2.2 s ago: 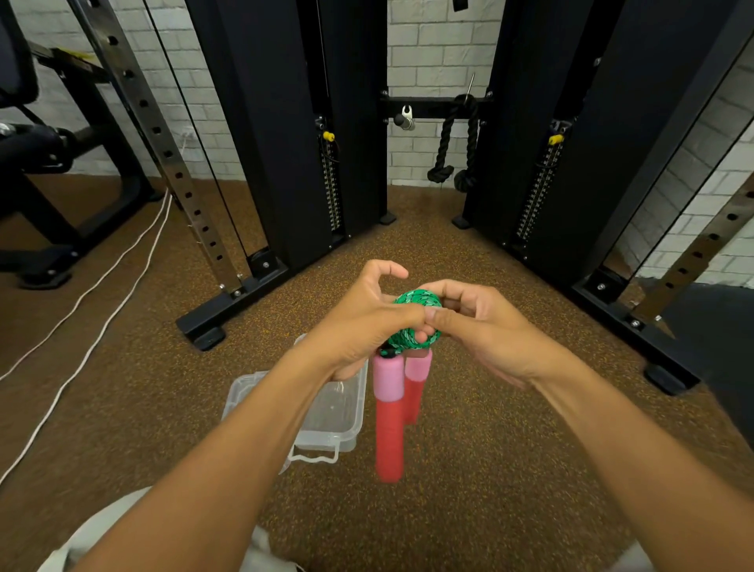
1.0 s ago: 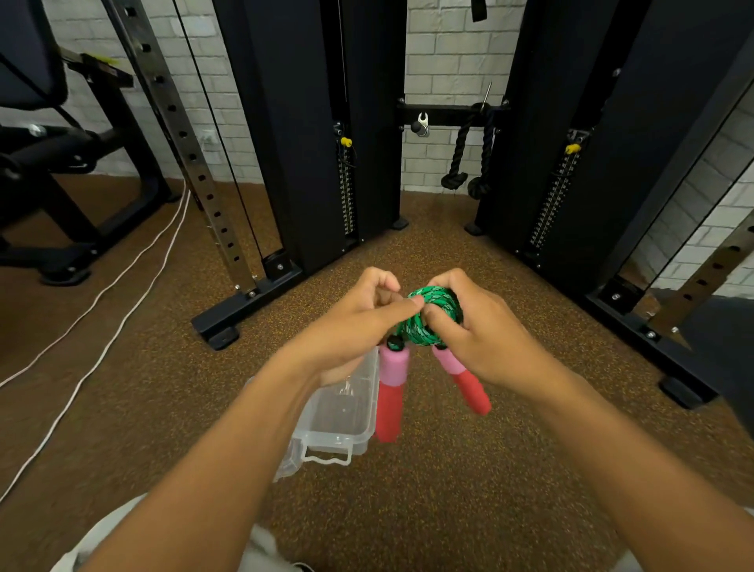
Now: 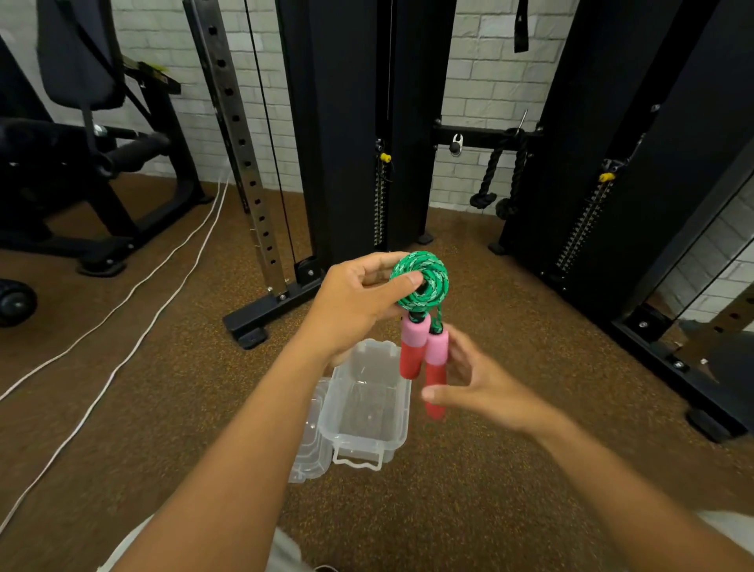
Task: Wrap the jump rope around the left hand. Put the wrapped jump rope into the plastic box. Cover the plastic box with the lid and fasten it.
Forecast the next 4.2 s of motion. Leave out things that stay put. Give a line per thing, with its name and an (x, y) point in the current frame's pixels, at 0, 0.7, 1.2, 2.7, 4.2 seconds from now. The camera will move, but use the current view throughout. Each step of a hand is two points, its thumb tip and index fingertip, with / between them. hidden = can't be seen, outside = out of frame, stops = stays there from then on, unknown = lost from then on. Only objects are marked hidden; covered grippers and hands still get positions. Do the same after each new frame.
green jump rope with red and pink handles: (423, 328) (384, 340) (372, 360) (370, 403) (361, 404)
clear plastic lid with white handle: (310, 433) (310, 433) (310, 433) (310, 433) (294, 424)
left hand: (415, 279)/(416, 261) (377, 298)/(379, 293) (373, 333)/(372, 326) (365, 382)/(362, 374) (269, 422)/(252, 412)
right hand: (420, 400)/(428, 323) (371, 359)/(375, 353) (363, 373)/(367, 375) (371, 420)/(371, 419) (295, 375)/(290, 372)

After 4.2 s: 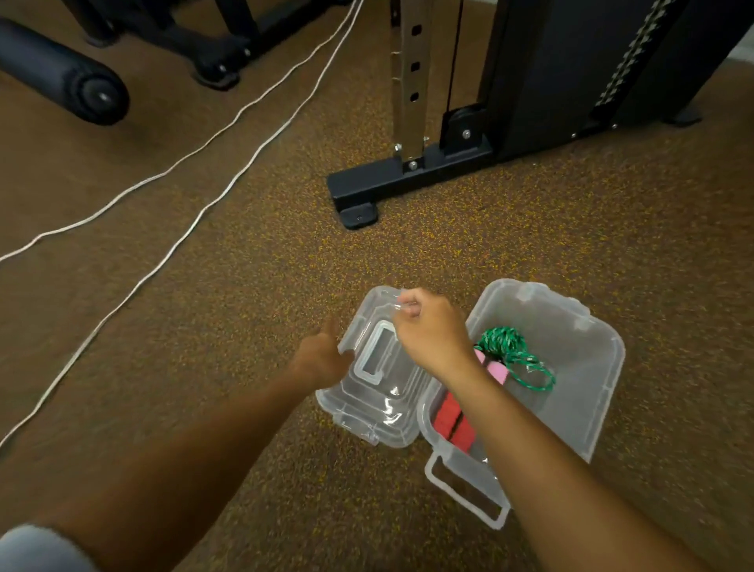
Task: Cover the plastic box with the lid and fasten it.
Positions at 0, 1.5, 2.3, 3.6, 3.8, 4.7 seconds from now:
clear plastic lid with white handle: (383, 368) (446, 322) (514, 387) (512, 389) stops
left hand: (349, 351)/(333, 325) (397, 320)/(395, 299) (468, 374)/(461, 349) (531, 314)/(530, 274) (552, 315)/(549, 271) (556, 322)/(544, 285)
right hand: (402, 311)/(396, 300) (497, 320)/(520, 301) (585, 403)/(607, 384) (610, 345)/(653, 335) (574, 305)/(603, 301) (568, 304)/(586, 302)

